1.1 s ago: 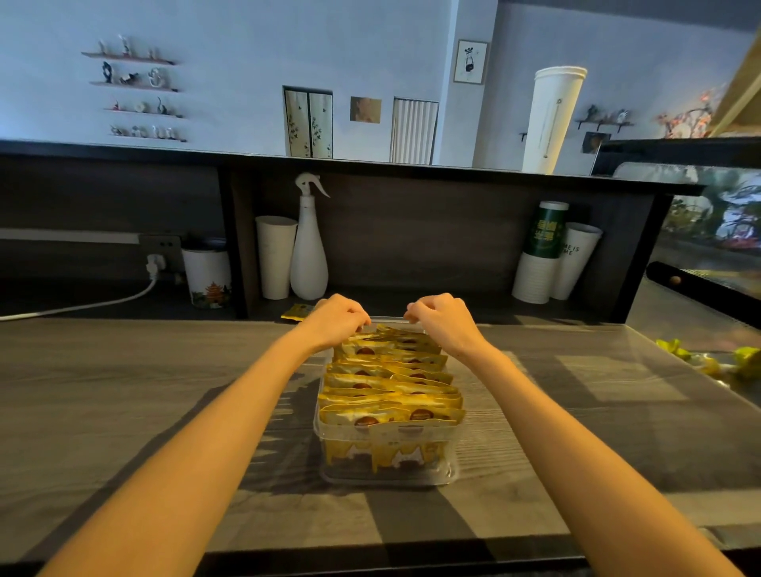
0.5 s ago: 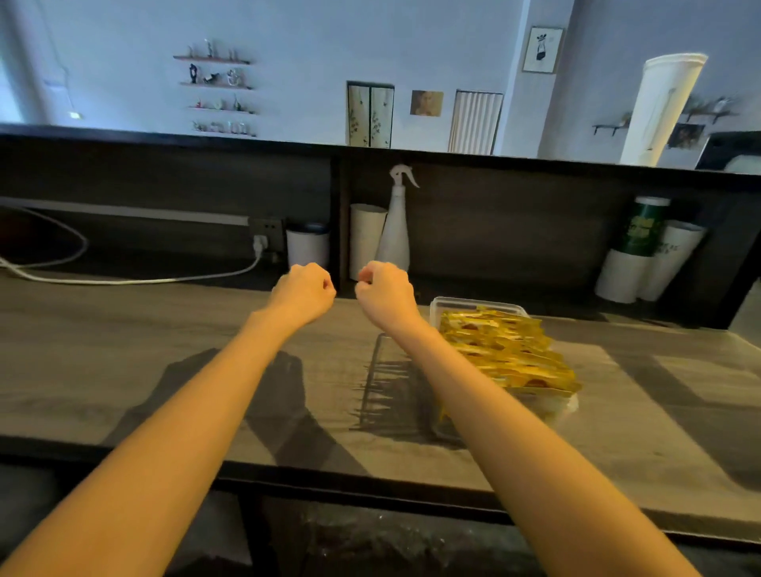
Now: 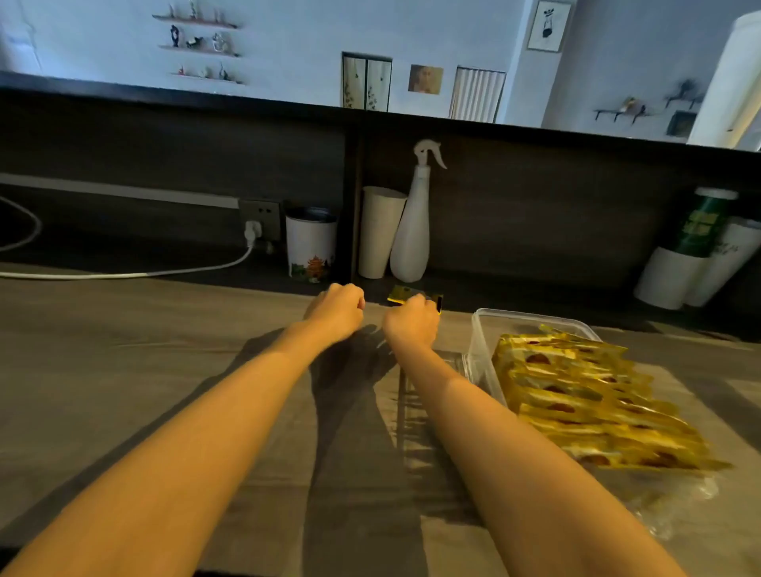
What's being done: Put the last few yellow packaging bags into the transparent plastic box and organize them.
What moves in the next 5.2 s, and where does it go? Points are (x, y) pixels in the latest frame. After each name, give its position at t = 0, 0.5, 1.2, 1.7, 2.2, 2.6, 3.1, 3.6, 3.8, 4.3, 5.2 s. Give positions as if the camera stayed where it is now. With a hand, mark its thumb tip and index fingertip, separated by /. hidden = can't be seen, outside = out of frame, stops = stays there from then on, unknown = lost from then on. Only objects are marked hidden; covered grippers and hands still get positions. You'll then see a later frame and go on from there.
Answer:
yellow snack packet: (411, 296) (412, 293) (380, 307) (463, 269) (540, 284) (533, 317) (525, 334) (532, 330) (531, 331) (537, 331) hidden
transparent plastic box of yellow packets: (589, 410) (589, 410) (589, 410) (589, 410) (589, 410) (589, 410) (589, 410) (589, 410) (589, 410) (589, 410) (575, 423)
left hand: (352, 307)/(360, 309) (394, 318)/(402, 297) (368, 272)/(374, 244) (434, 252)/(425, 247) (507, 267)/(505, 262) (509, 299)/(508, 302) (506, 310)/(505, 323) (513, 310)/(502, 332) (512, 315)/(502, 337) (523, 311)/(525, 330) (573, 520)/(501, 414)
right hand: (397, 312)/(411, 304) (410, 307)/(424, 304) (400, 305)/(395, 303) (478, 270)/(483, 271) (563, 280)/(553, 276) (546, 316)/(537, 322) (537, 319)/(535, 338) (543, 314)/(532, 327) (540, 317)/(532, 331) (551, 312)/(534, 316) (652, 507)/(662, 434)

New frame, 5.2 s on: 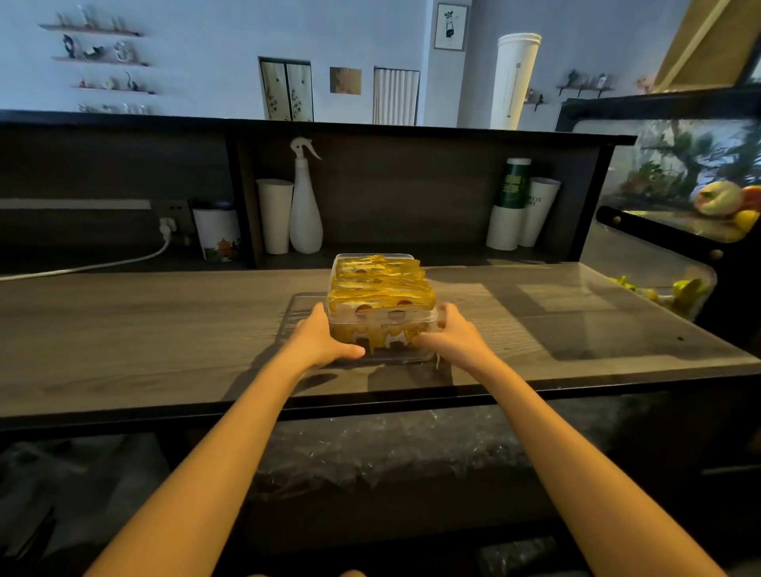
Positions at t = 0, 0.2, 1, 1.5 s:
transparent plastic box of yellow packets: (380, 307) (381, 308) (368, 262) (364, 245)
left hand: (366, 351)/(335, 309) (359, 363)/(336, 312) (348, 301)/(329, 268) (346, 276)/(332, 255)
right hand: (411, 337)/(433, 305) (407, 358)/(412, 322) (388, 297)/(393, 276) (386, 278)/(391, 262)

